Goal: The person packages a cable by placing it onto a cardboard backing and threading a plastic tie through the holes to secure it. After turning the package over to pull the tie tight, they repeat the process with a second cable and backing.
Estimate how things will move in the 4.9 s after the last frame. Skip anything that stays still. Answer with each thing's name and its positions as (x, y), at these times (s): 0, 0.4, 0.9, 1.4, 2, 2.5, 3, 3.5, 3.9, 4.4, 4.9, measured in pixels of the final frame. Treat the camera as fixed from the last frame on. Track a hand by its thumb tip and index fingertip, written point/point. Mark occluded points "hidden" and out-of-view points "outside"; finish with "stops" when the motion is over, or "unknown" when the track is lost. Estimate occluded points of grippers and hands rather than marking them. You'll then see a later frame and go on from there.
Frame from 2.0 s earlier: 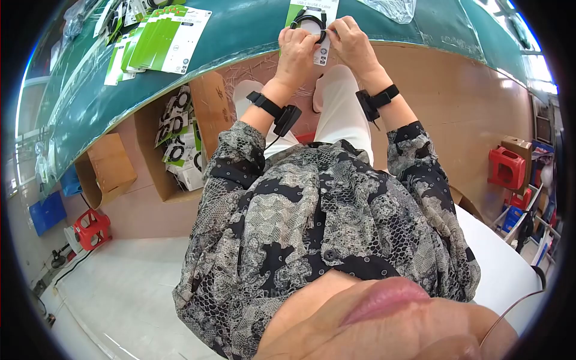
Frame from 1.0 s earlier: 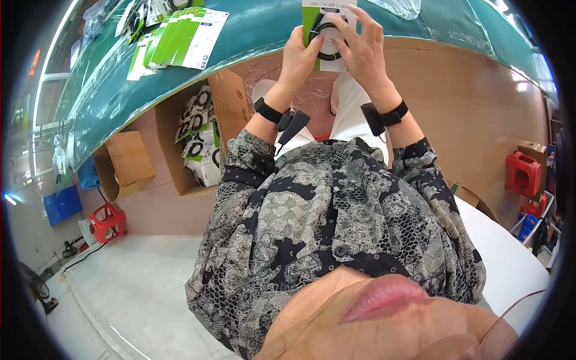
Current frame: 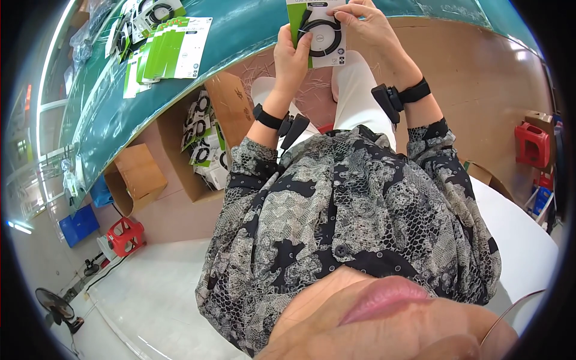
green and white backing card: (318, 28) (316, 29) (321, 30) (327, 42) (314, 28) (317, 29) (298, 43) (316, 59) (315, 46) (313, 52) (324, 56)
coiled black cable: (320, 37) (320, 39) (325, 41) (327, 48) (318, 35) (318, 32) (303, 53) (319, 70) (319, 57) (317, 62) (327, 66)
left hand: (309, 35)/(302, 27) (308, 37)/(300, 31) (317, 39)/(308, 34) (322, 43)/(314, 41) (306, 32)/(303, 29) (295, 31)/(291, 25) (305, 70)/(301, 55) (321, 86)/(318, 70) (324, 74)/(319, 59) (316, 79)/(312, 65) (326, 79)/(323, 66)
right hand: (337, 12)/(334, 12) (334, 16)/(338, 16) (321, 10)/(332, 3) (312, 20)/(315, 17) (349, 1)/outside (331, 29)/(331, 19) (332, 16)/(333, 21) outside outside outside outside

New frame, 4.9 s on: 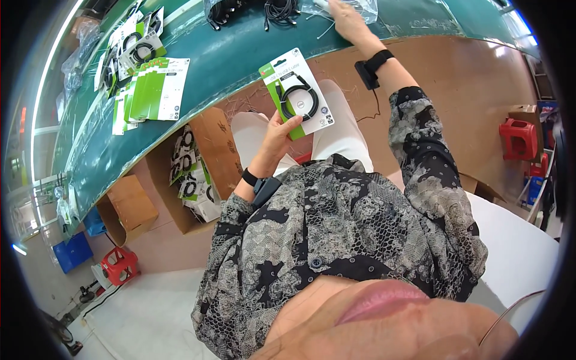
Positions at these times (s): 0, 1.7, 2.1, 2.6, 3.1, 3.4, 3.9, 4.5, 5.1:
green and white backing card: (295, 93) (278, 74) (280, 74) (278, 74) (278, 74) (279, 73) (290, 65) (346, 105) (337, 104)
coiled black cable: (299, 103) hidden hidden hidden hidden hidden (288, 62) hidden hidden
white plastic ties: (322, 7) (312, 77) (310, 80) (310, 80) (308, 81) (308, 81) (302, 79) (294, 75) (280, 77)
left hand: (298, 116)/(295, 102) (271, 75)/(284, 73) (273, 78)/(284, 75) (271, 80)/(283, 75) (270, 81)/(283, 76) (270, 80)/(283, 75) (287, 79)/(290, 66) (301, 91)/(301, 79) (309, 100)/(301, 84)
right hand: (336, 12)/(332, 6) (324, 85)/(324, 80) (322, 87)/(321, 81) (323, 88)/(321, 82) (322, 89)/(321, 83) (321, 89)/(319, 84) (335, 73)/(334, 63) (344, 97)/(334, 86) (325, 100)/(326, 83)

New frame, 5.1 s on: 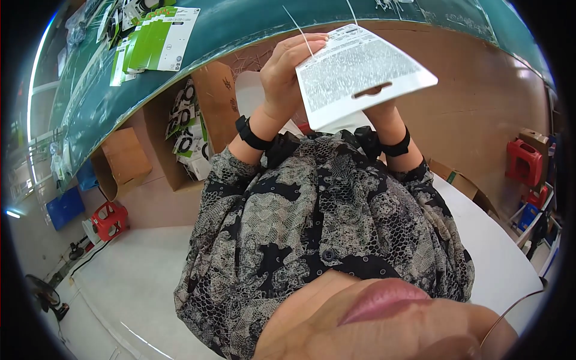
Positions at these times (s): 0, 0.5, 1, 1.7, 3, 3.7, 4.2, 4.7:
green and white backing card: (360, 74) (354, 104) (361, 108) (364, 111) (306, 27) (305, 22) (312, 33) (302, 27)
coiled black cable: hidden hidden hidden hidden (309, 21) (314, 23) (315, 31) (307, 27)
white plastic ties: (300, 32) (298, 50) (302, 57) (306, 59) (328, 45) (323, 42) (331, 53) (324, 45)
left hand: (329, 63)/(323, 44) (333, 76)/(324, 51) (337, 83)/(327, 58) (340, 85)/(332, 61) (310, 41)/(304, 29) (315, 46)/(304, 35) (308, 51)/(305, 37) (304, 51)/(300, 32)
right hand: (345, 68)/(349, 50) (353, 62)/(335, 55) (375, 115)/(365, 98) (370, 125)/(360, 104) (342, 41)/(340, 37) (334, 43)/(333, 38) (341, 37)/(340, 25) (331, 42)/(329, 29)

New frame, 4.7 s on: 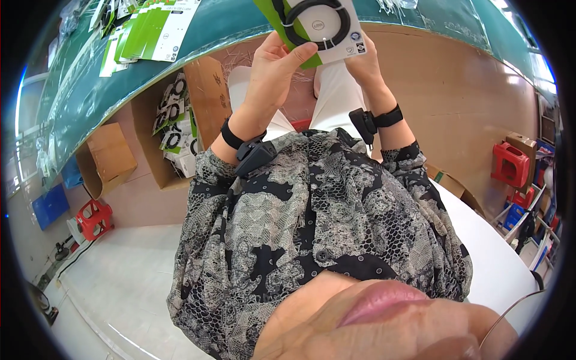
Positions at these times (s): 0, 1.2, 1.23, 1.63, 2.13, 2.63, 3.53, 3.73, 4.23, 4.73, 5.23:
green and white backing card: (313, 23) outside outside outside outside stops
coiled black cable: (317, 24) (257, 6) outside outside outside stops
coiled black cable: hidden hidden hidden hidden outside outside outside outside (325, 42) (290, 16) (293, 8)
green and white backing card: (170, 31) (170, 31) (170, 31) (170, 31) (170, 31) (170, 31) (170, 31) (170, 31) (170, 31) (170, 31) (218, 23)
left hand: (312, 47)/(309, 29) (257, 19)/(252, 9) (243, 11)/(240, 3) outside outside outside (285, 9)/(292, 7) (287, 12)/(290, 5) (311, 52)/(305, 40) (253, 17)/(255, 17) (223, 49)/(197, 27)
right hand: (335, 41)/(335, 28) outside outside outside (335, 1)/outside outside outside (318, 11)/outside (321, 40)/(308, 18) (290, 21)/(289, 29) (294, 15)/(294, 23)

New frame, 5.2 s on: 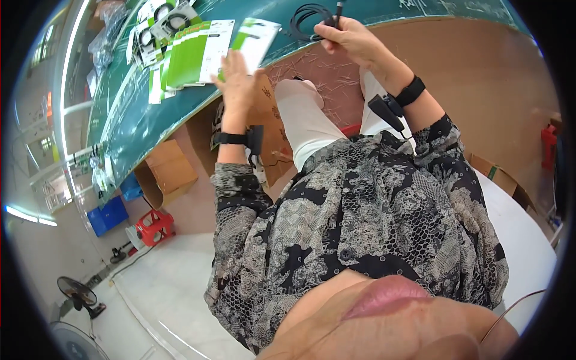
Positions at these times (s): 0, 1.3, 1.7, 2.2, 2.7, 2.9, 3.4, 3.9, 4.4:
coiled black cable: (312, 22) (270, 42) (273, 52) (282, 55) (285, 56) (285, 54) (290, 53) stops
green and white backing card: (249, 47) (273, 56) (281, 60) (288, 62) (291, 60) (291, 60) (292, 60) stops
left hand: (261, 69)/(231, 52) (279, 63)/(283, 60) (291, 62)/(293, 59) (291, 61)/(291, 59) (291, 64)/(290, 61) (292, 64)/(289, 60) (299, 65)/(293, 57) stops
right hand: (315, 29)/(318, 36) (295, 40)/(286, 34) (298, 57)/(287, 52) (305, 62)/(297, 57) (317, 58)/(301, 60) (316, 56)/(300, 58) (312, 60)/(302, 57) (317, 61)/(304, 58) (302, 44)/(302, 38)

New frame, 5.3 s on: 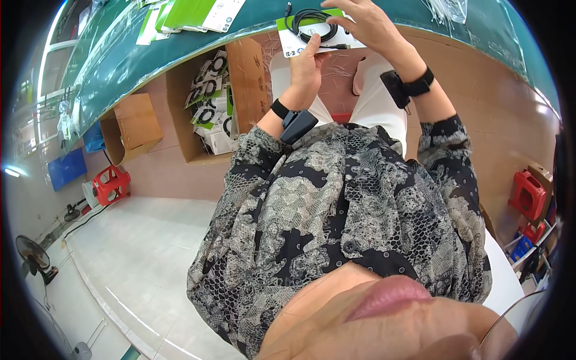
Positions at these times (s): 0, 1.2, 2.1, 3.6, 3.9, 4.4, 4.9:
coiled black cable: (313, 27) (329, 19) outside outside outside outside outside
green and white backing card: (320, 31) (340, 28) (383, 10) (364, 5) outside (356, 6) (390, 11)
white plastic tie: hidden outside (391, 34) (384, 24) (375, 22) (360, 19) hidden
left hand: (316, 35)/(315, 29) (330, 30)/(323, 22) outside/(355, 14) outside/(362, 0) outside outside (355, 4)/(369, 0)
right hand: (335, 23)/(330, 13) outside (397, 40)/(398, 34) (394, 36)/(395, 28) (402, 29)/(408, 28) (395, 37)/(398, 33) (391, 37)/(392, 24)

